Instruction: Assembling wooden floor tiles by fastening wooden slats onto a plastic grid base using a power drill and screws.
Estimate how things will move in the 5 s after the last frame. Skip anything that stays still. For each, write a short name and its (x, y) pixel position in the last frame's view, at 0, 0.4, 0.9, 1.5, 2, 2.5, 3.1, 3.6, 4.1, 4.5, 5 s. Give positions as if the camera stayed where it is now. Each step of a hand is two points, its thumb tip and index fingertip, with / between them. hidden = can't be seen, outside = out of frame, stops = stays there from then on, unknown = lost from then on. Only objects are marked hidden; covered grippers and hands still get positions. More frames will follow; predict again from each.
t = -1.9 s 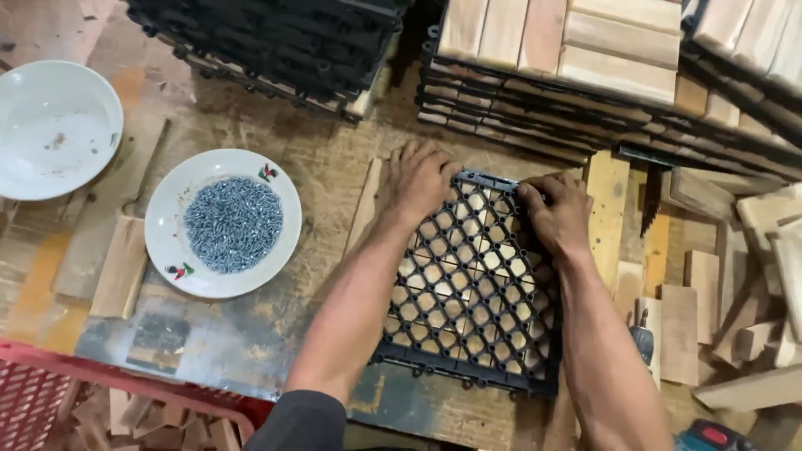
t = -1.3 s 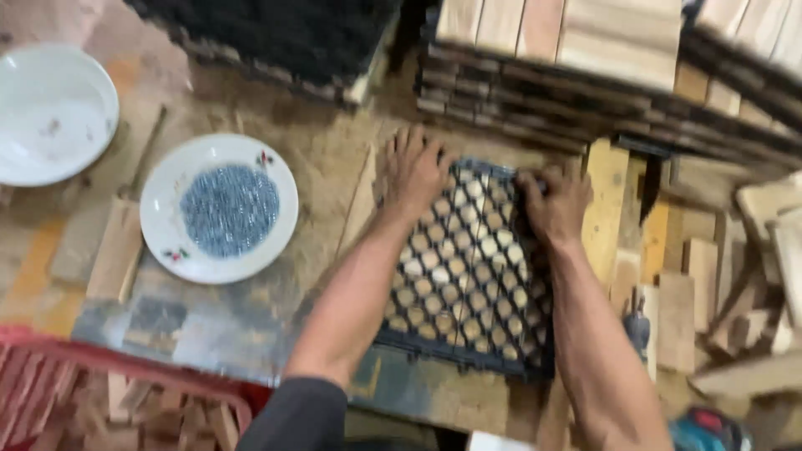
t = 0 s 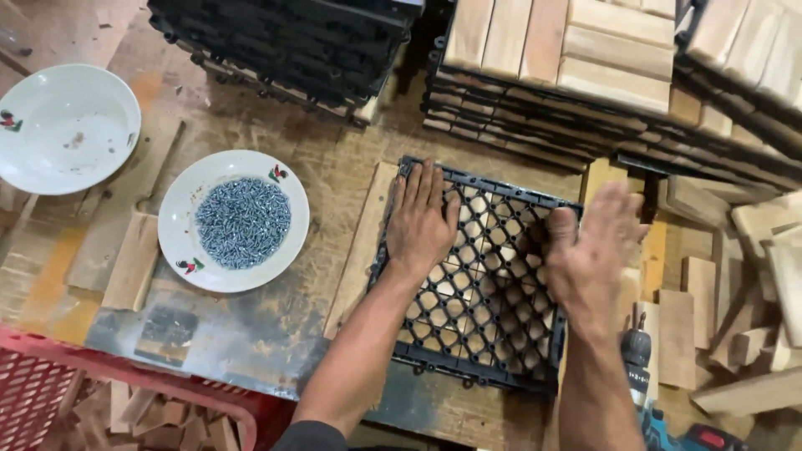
teal cordless drill: (652, 420) (652, 420) (652, 420) (652, 420) (652, 420) (652, 420) (652, 420) (652, 420) (652, 420) (652, 420) outside
left hand: (459, 198)/(439, 171) (459, 204)/(434, 173) (514, 239)/(487, 193) (499, 234)/(490, 203) (511, 236)/(488, 198) (502, 251)/(484, 203) (463, 265)/(433, 203) (462, 265)/(432, 202) (460, 265)/(432, 205) (279, 219)/(259, 209) (259, 231)/(262, 223)
right hand: (555, 210)/(610, 180) (516, 258)/(554, 233) (431, 176)/(430, 142) (442, 139)/(445, 120) (566, 216)/(610, 194) (499, 312)/(531, 278) (500, 305)/(542, 270) (491, 255)/(516, 221) (488, 259)/(516, 226) (608, 370)/(624, 324) outside/(646, 371)

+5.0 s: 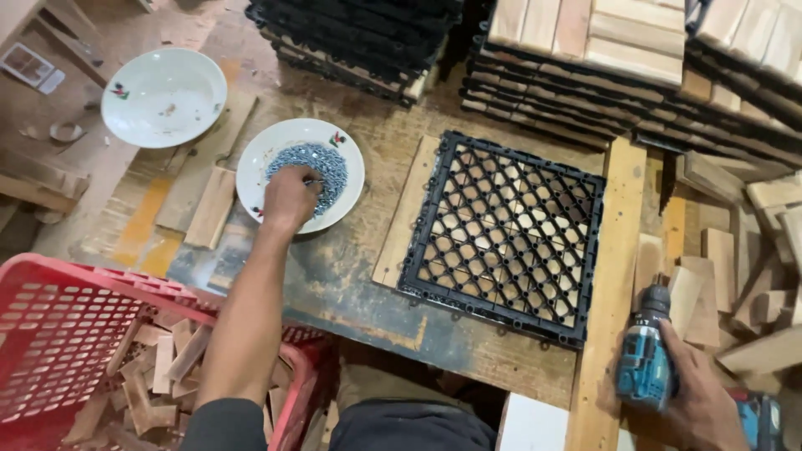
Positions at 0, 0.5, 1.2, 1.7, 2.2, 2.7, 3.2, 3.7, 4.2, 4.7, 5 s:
teal cordless drill: (652, 370) (621, 293) (576, 270) (574, 276) (574, 244) (560, 185) (530, 128) (504, 104) (492, 91) (487, 85) (486, 79)
small metal screw: hidden hidden (366, 168) (466, 194) (470, 194) (458, 152) (446, 144) hidden hidden hidden hidden
left hand: (317, 186)/(319, 180) (298, 156)/(296, 154) (376, 169)/(376, 161) (450, 186)/(470, 190) (462, 184)/(476, 192) (425, 151)/(459, 166) (490, 182)/(443, 140) stops
right hand: (624, 404)/(670, 318) (633, 335)/(662, 295) (545, 278)/(563, 248) (541, 285)/(552, 263) (550, 259)/(561, 241) (553, 168)/(552, 166) (511, 125)/(526, 137) (487, 125)/(499, 123) (474, 118)/(485, 109) (474, 126)/(478, 117) (474, 121)/(484, 112)

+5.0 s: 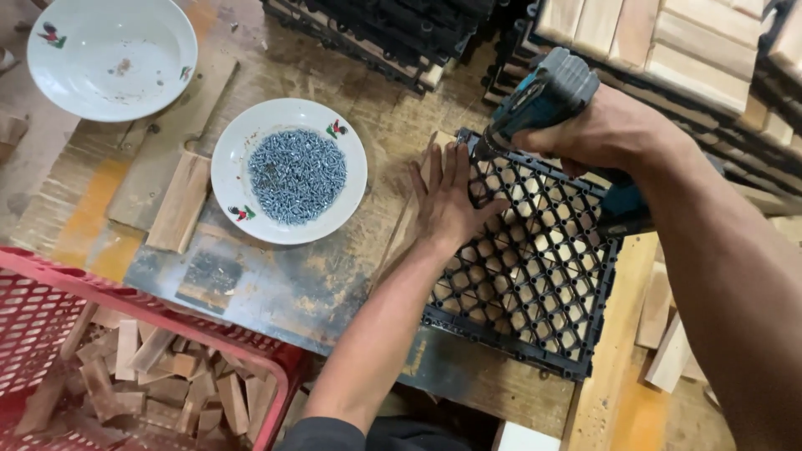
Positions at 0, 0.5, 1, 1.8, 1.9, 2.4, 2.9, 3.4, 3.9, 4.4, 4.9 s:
teal cordless drill: (554, 110) (638, 147) (713, 302) (690, 325) (697, 335) (682, 329) (681, 246) (643, 166) (624, 123) (624, 151) (692, 299)
small metal screw: hidden hidden hidden hidden (529, 216) (541, 234) (545, 183) (523, 162) hidden hidden hidden
left hand: (508, 199)/(462, 145) (466, 166)/(451, 169) (414, 154)/(411, 146) (465, 199)/(463, 185) (511, 209)/(516, 209) (533, 228)/(539, 229) (531, 208)/(519, 195) (548, 220)/(489, 158) (549, 218)/(485, 158) (507, 202)/(493, 169) (304, 172)/(307, 167)
right hand: (516, 144)/(528, 132) (592, 159)/(621, 117) (677, 294)/(696, 277) (663, 319)/(659, 300) (667, 330)/(648, 305) (646, 355)/(655, 317) (651, 234)/(667, 238) (596, 170)/(601, 159) (573, 144)/(581, 136) (571, 173)/(599, 163) (658, 286)/(659, 288)

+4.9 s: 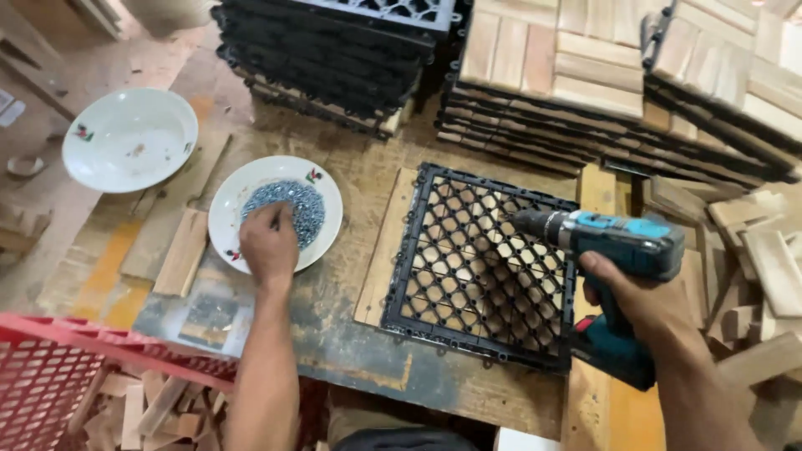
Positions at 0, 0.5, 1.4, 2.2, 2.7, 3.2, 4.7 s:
teal cordless drill: (617, 263) (610, 308) (602, 204) (557, 144) (582, 197) (659, 310) (605, 180)
small metal screw: hidden (486, 230) (497, 187) hidden hidden hidden hidden
small metal screw: hidden hidden hidden hidden hidden (526, 234) (510, 187)
left hand: (285, 208)/(288, 204) (469, 222)/(474, 221) (484, 232)/(492, 220) (505, 247)/(508, 235) (494, 226)/(493, 223) (514, 228)/(519, 234) (536, 232)/(481, 182)
right hand: (585, 257)/(591, 260) (580, 305)/(586, 282) (568, 203)/(576, 198) (525, 163)/(531, 159) (534, 207)/(564, 201) (626, 305)/(624, 275) (566, 181)/(580, 185)

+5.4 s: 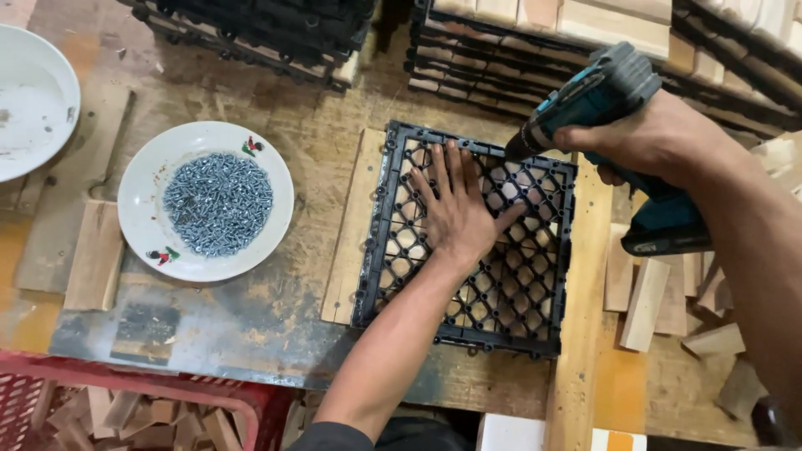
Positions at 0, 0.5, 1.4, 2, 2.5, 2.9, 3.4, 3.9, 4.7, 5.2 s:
teal cordless drill: (601, 110) (602, 150) (699, 333) (686, 362) (667, 383) (710, 296) (700, 225) (683, 184) (664, 182) (723, 257)
small metal screw: hidden hidden hidden (533, 236) (542, 262) (582, 211) (575, 189) hidden hidden hidden
left hand: (528, 204)/(465, 147) (424, 197)/(424, 160) (369, 205)/(364, 178) (524, 225)/(532, 234) (546, 246)/(544, 262) (552, 220)/(543, 214) (569, 241)/(522, 176) (567, 242)/(519, 178) (257, 206)/(227, 189) (255, 209)/(235, 193)
right hand: (554, 139)/(581, 151) (560, 172)/(567, 159) (670, 329)/(671, 280) (650, 358)/(656, 306) (654, 403)/(669, 334) (661, 299)/(668, 285) (655, 235)/(665, 233) (652, 213)/(665, 217) (642, 219)/(638, 198) (677, 276)/(692, 279)

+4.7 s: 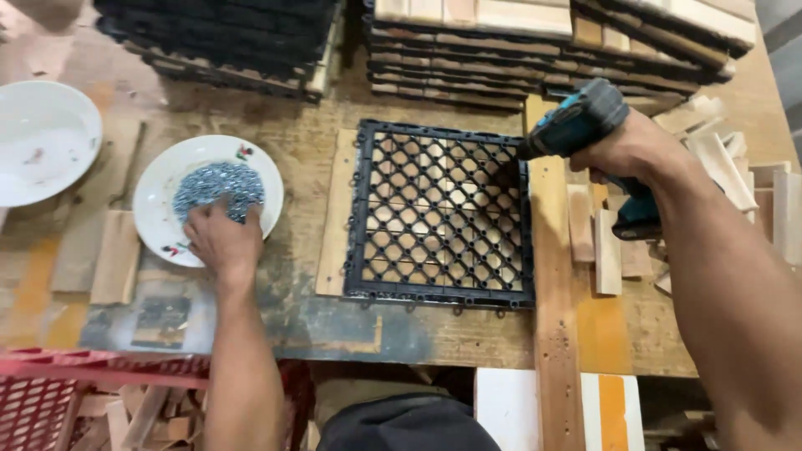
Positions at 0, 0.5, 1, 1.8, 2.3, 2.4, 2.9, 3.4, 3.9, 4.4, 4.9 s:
teal cordless drill: (586, 132) (639, 180) (657, 261) (632, 282) (628, 283) (625, 281) (617, 283) (630, 185) (602, 150) (590, 148) (641, 274)
small metal screw: hidden hidden hidden hidden (492, 207) (494, 210) (503, 213) (520, 173) hidden hidden hidden
left hand: (254, 207)/(228, 196) (252, 208)/(235, 198) (214, 206)/(211, 211) (419, 196)/(422, 202) (478, 197)/(488, 205) (484, 199)/(492, 209) (496, 201)/(503, 214) (487, 220)/(502, 205) (493, 216)/(505, 210) (493, 214)/(502, 212) (496, 207)/(505, 208)
right hand: (576, 166)/(570, 150) (610, 205)/(620, 204) (619, 275)/(634, 276) (591, 292)/(611, 264) (583, 292)/(596, 276) (581, 290)/(598, 266) (605, 301)/(617, 252) (598, 206)/(607, 196) (583, 182)/(586, 171) (585, 183)/(580, 159) (601, 285)/(617, 254)

